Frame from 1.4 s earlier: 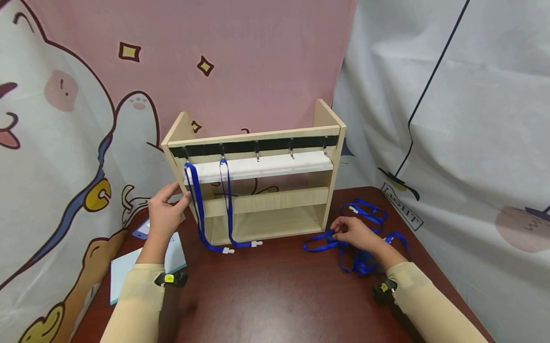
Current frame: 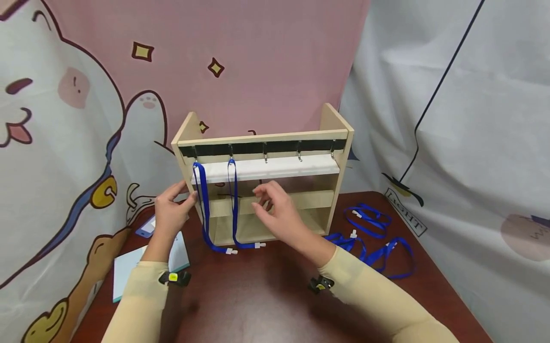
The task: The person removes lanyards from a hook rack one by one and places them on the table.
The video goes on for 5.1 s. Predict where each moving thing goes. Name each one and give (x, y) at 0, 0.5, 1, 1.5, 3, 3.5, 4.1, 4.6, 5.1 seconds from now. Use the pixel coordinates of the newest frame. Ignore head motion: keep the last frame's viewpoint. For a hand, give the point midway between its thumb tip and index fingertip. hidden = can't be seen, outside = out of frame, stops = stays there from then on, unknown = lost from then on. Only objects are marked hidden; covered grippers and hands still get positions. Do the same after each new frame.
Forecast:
blue lanyard with white clip: (235, 211) (235, 211) (234, 211) (234, 212) (278, 206) (292, 195) (313, 203) (326, 202) (324, 206)
right hand: (259, 199) (239, 170) (237, 163) (238, 165) (283, 141) (305, 137) (326, 136) (346, 143) (342, 153)

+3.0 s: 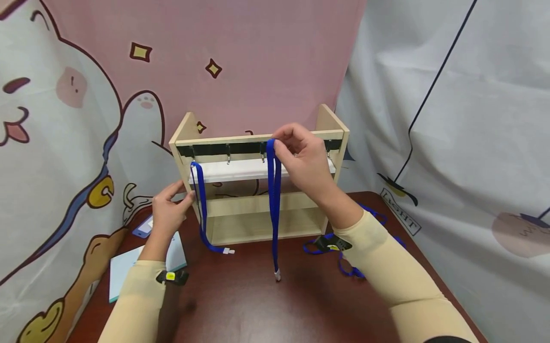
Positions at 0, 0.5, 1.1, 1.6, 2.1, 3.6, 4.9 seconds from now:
blue lanyard with white clip: (275, 205) (289, 194) (309, 201) (322, 201) (320, 204) (278, 262) (291, 272)
right hand: (280, 141) (301, 137) (322, 136) (341, 143) (337, 153) (296, 217) (310, 266)

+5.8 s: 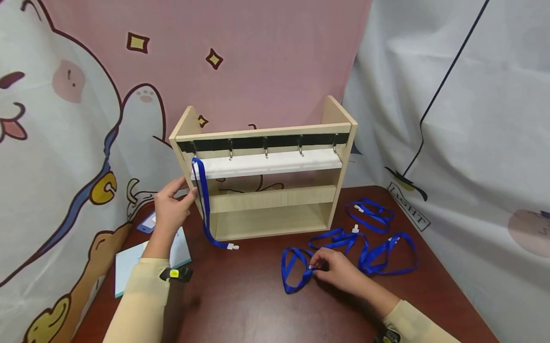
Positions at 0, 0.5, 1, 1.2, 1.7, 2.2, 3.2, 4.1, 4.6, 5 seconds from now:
blue lanyard with white clip: (297, 270) (297, 270) (289, 283) stops
blue lanyard with white clip: (205, 210) (205, 210) (205, 210) (205, 210) (205, 210) (205, 210) (204, 211) (205, 212) (230, 199) (247, 193)
right hand: (319, 271) (324, 278) (321, 271) (316, 265) (290, 243) (236, 197) (203, 161) (196, 165) (229, 143) (250, 133)

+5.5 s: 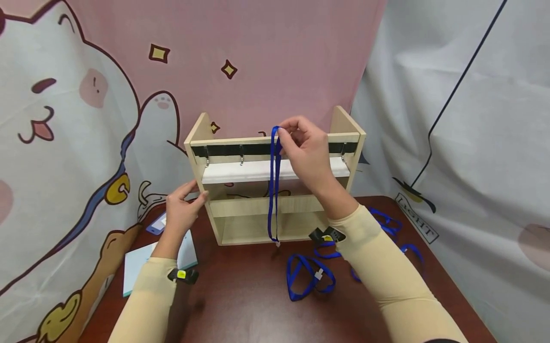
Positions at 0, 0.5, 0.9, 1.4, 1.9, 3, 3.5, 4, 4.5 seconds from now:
blue lanyard with white clip: (274, 186) (270, 194) (261, 205) (250, 220) (243, 236) (244, 265) (249, 270) stops
right hand: (283, 131) (277, 139) (269, 151) (256, 174) (250, 193) (259, 226) (268, 234) (273, 241) (268, 246)

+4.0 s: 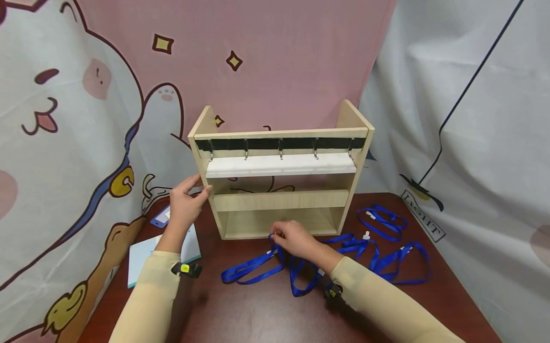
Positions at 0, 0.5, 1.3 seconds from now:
right hand: (277, 237) (271, 242) (267, 249)

